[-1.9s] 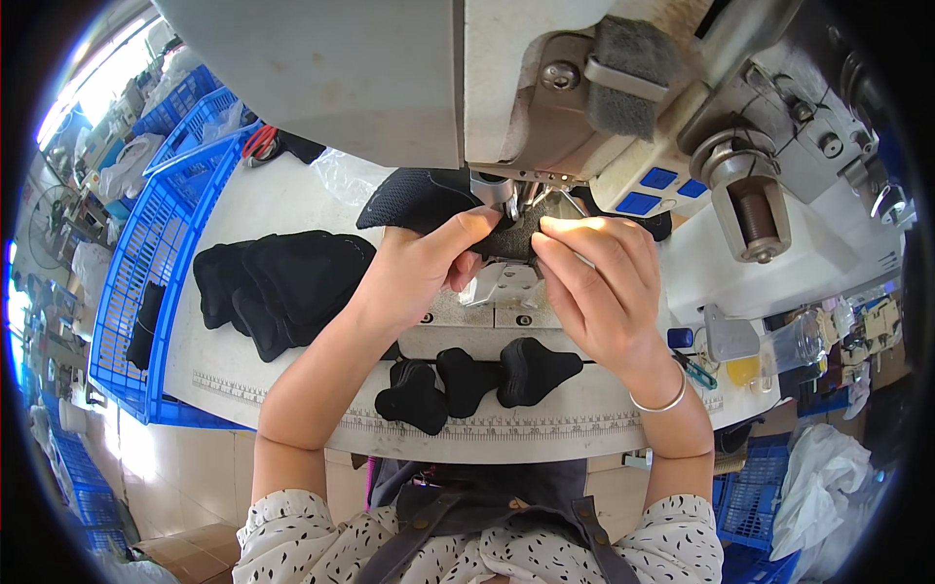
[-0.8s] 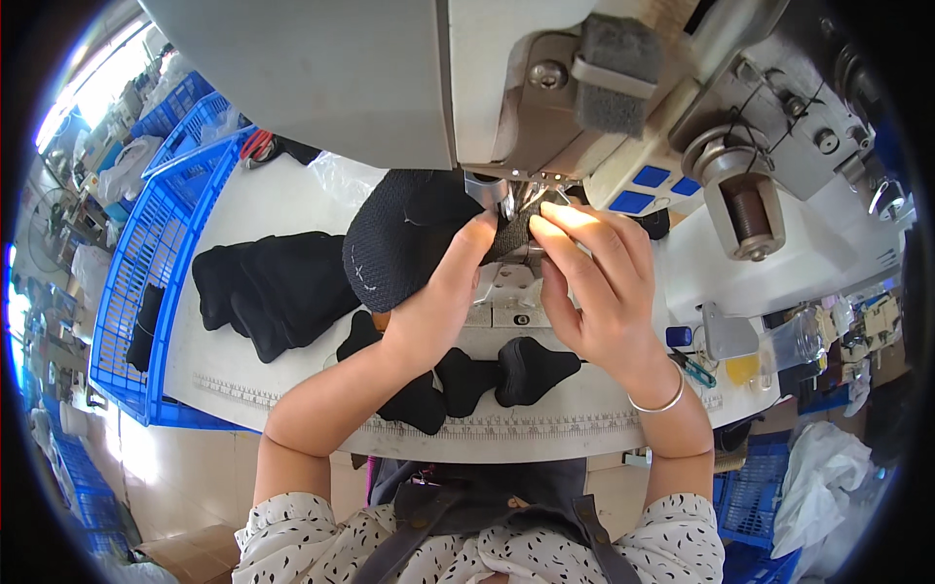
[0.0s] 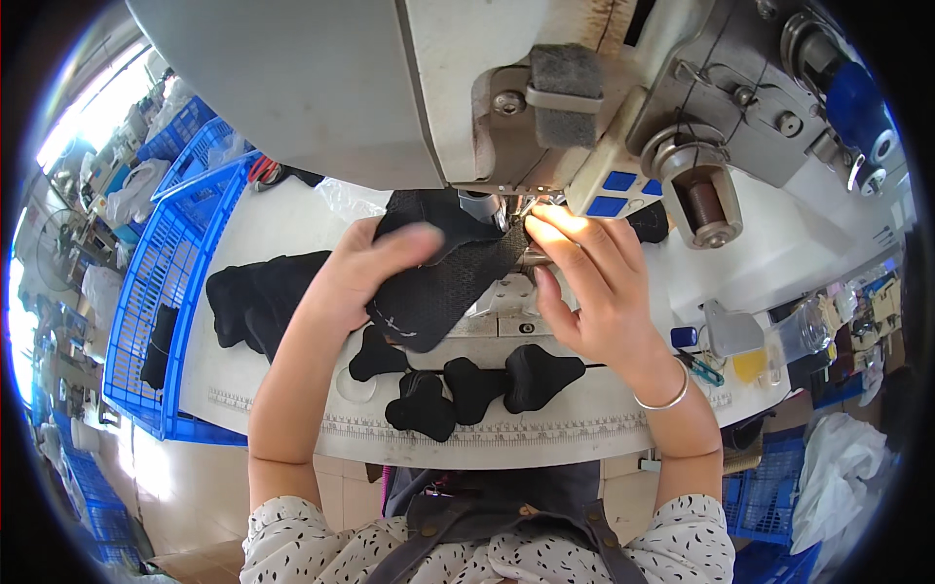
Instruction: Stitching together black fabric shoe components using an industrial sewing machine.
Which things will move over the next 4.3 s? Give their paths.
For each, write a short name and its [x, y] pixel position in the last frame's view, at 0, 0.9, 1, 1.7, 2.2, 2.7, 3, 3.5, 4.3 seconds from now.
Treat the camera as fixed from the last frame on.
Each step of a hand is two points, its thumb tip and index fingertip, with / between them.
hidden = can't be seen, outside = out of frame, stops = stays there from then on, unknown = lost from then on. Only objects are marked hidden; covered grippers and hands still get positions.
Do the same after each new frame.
black mesh shoe tongue with patch: [441, 266] [465, 288] [466, 288] [505, 289] [505, 293] [507, 286] [502, 281] [505, 274] [493, 267]
left hand: [426, 235]/[442, 231] [476, 277]/[484, 266] [476, 277]/[485, 266] [515, 289]/[519, 277] [507, 286]/[515, 278] [524, 294]/[522, 283] [520, 284]/[515, 278] [520, 273]/[518, 274] [485, 262]/[482, 246]
right hand: [559, 271]/[545, 229] [558, 280]/[542, 248] [559, 279]/[542, 247] [602, 268]/[582, 239] [571, 302]/[553, 279] [576, 297]/[559, 279] [574, 284]/[556, 268] [574, 273]/[560, 258] [554, 291]/[536, 285]

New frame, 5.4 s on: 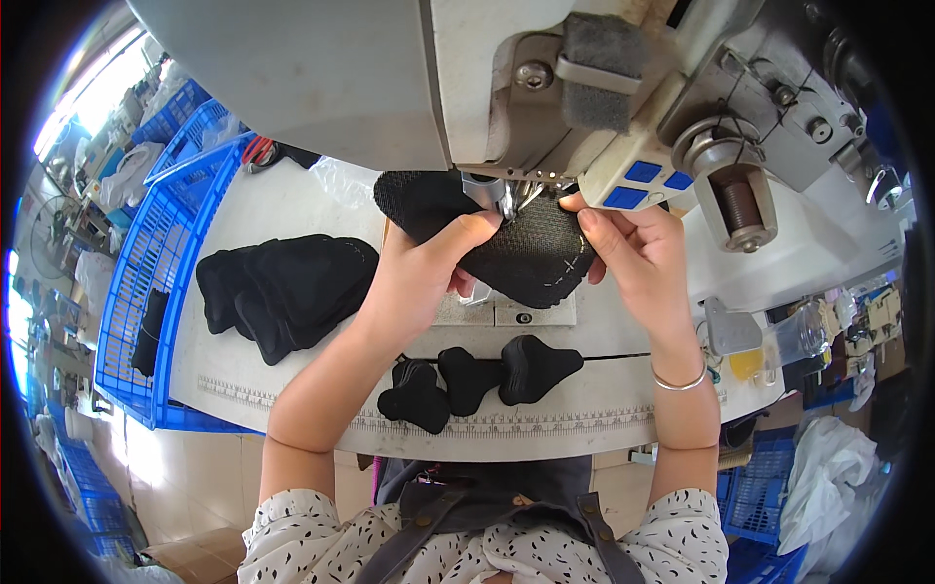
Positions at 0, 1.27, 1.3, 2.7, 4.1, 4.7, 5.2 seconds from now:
black mesh shoe tongue with patch: [504, 238] [469, 230] [470, 230] [476, 247] [486, 241] [480, 233] [484, 228]
left hand: [485, 215]/[487, 222] [427, 189]/[444, 199] [428, 191]/[444, 200] [455, 251]/[464, 243] [494, 258]/[489, 294] [486, 241]/[476, 273] [485, 228]/[482, 256]
right hand: [588, 220]/[572, 204] [549, 267]/[536, 246] [554, 266]/[539, 246] [568, 262]/[552, 237] [583, 264]/[558, 234] [574, 268]/[556, 233] [570, 266]/[551, 228]

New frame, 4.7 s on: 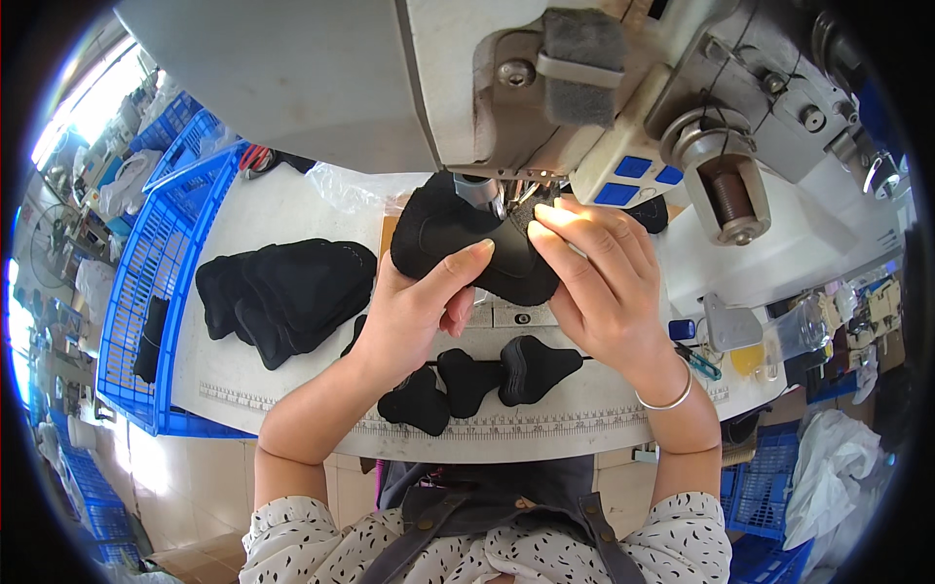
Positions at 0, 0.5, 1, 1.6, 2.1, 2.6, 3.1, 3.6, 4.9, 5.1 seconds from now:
black mesh shoe tongue with patch: [475, 234] [479, 229] [305, 292] stops
stack of black mesh shoe pieces: [650, 215] [650, 215] [606, 207] [601, 200] [622, 209] [617, 262] [613, 273] [607, 273] [618, 285] [618, 285]
black mesh shoe tongue with chalk marks: hidden hidden hidden hidden hidden hidden [632, 319] [613, 329] [647, 328] [641, 341]
left hand: [479, 242]/[471, 274] [478, 229]/[476, 257] [288, 281]/[265, 265] [285, 301]/[281, 288] [304, 312]/[304, 305] [345, 337]/[348, 328] [432, 354]/[439, 338] [633, 251]/[588, 212] [530, 379]/[524, 329] [534, 378]/[529, 339]
right hand: [570, 267]/[550, 232] [565, 265]/[544, 228] [629, 163]/[629, 156] [590, 168]/[613, 163] [586, 200]/[597, 178] [571, 260]/[589, 210] [629, 313]/[658, 256] [653, 311]/[656, 282] [678, 371]/[687, 349] [673, 379]/[682, 355]

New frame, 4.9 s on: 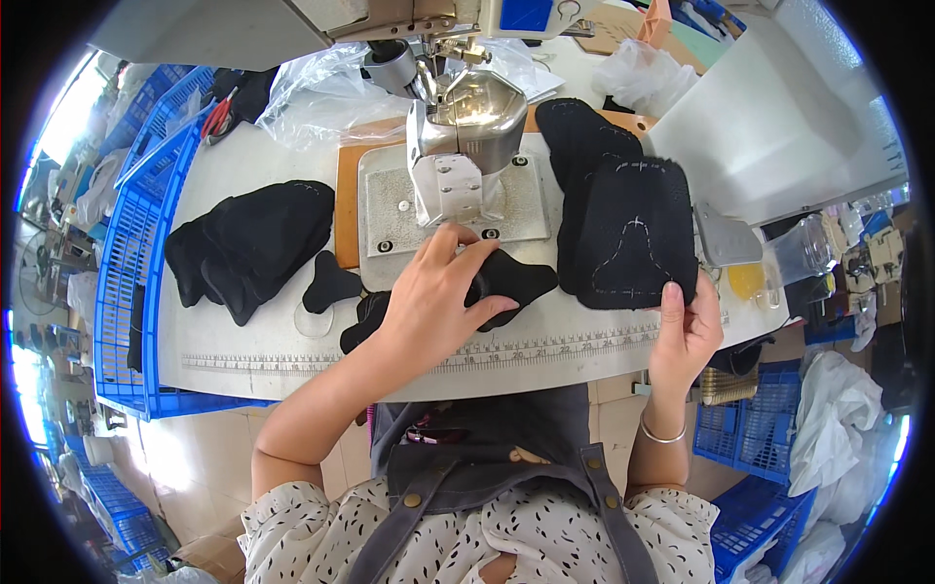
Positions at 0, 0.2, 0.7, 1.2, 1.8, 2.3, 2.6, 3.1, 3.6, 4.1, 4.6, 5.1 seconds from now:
black mesh shoe tongue with chalk marks: [631, 237] [625, 250] [552, 252] [448, 259] [454, 276] [452, 277] [449, 278] [454, 284] [455, 289] [413, 281] [413, 279] [407, 265]
small smooth black patch: [476, 289] [479, 285] [394, 389] [484, 330] [476, 363] [479, 365] [479, 369] [484, 377] [486, 377] [463, 377] [463, 370] [443, 348]
left hand: [503, 299]/[490, 244] [507, 298]/[495, 253] [397, 346]/[420, 357] [467, 337]/[445, 327] [441, 351]/[450, 320] [452, 347]/[459, 349] [453, 354]/[461, 344] [464, 363]/[469, 350] [456, 349]/[461, 358] [407, 354]/[411, 294] [407, 354]/[410, 283] [397, 307]/[413, 275]
right hand: [671, 285]/[679, 261] [666, 293]/[674, 266] [610, 304]/[618, 260] [541, 341]/[545, 311] [524, 364]/[541, 352] [534, 355]/[556, 358] [533, 361]/[553, 362] [537, 369]/[556, 372] [539, 371]/[560, 372] [534, 375]/[550, 360] [528, 375]/[550, 364] [513, 335]/[526, 325]

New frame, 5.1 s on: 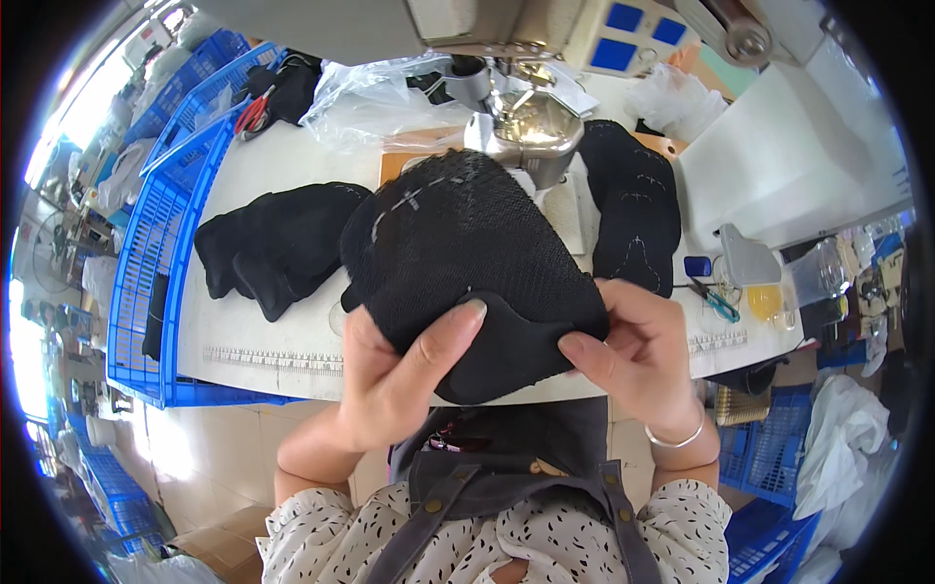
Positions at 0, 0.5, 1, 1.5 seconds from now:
black mesh shoe tongue with chalk marks: [470, 270] [464, 204] [497, 161] [492, 160]
small smooth black patch: [500, 350] [470, 240] [488, 175] [480, 163]
left hand: [464, 309]/[478, 280] [443, 192]/[450, 170] [478, 114]/[481, 115] [471, 108]/[486, 114]
right hand: [563, 342]/[573, 333] [531, 230]/[531, 249] [552, 182]/[551, 205] [543, 184]/[538, 195]

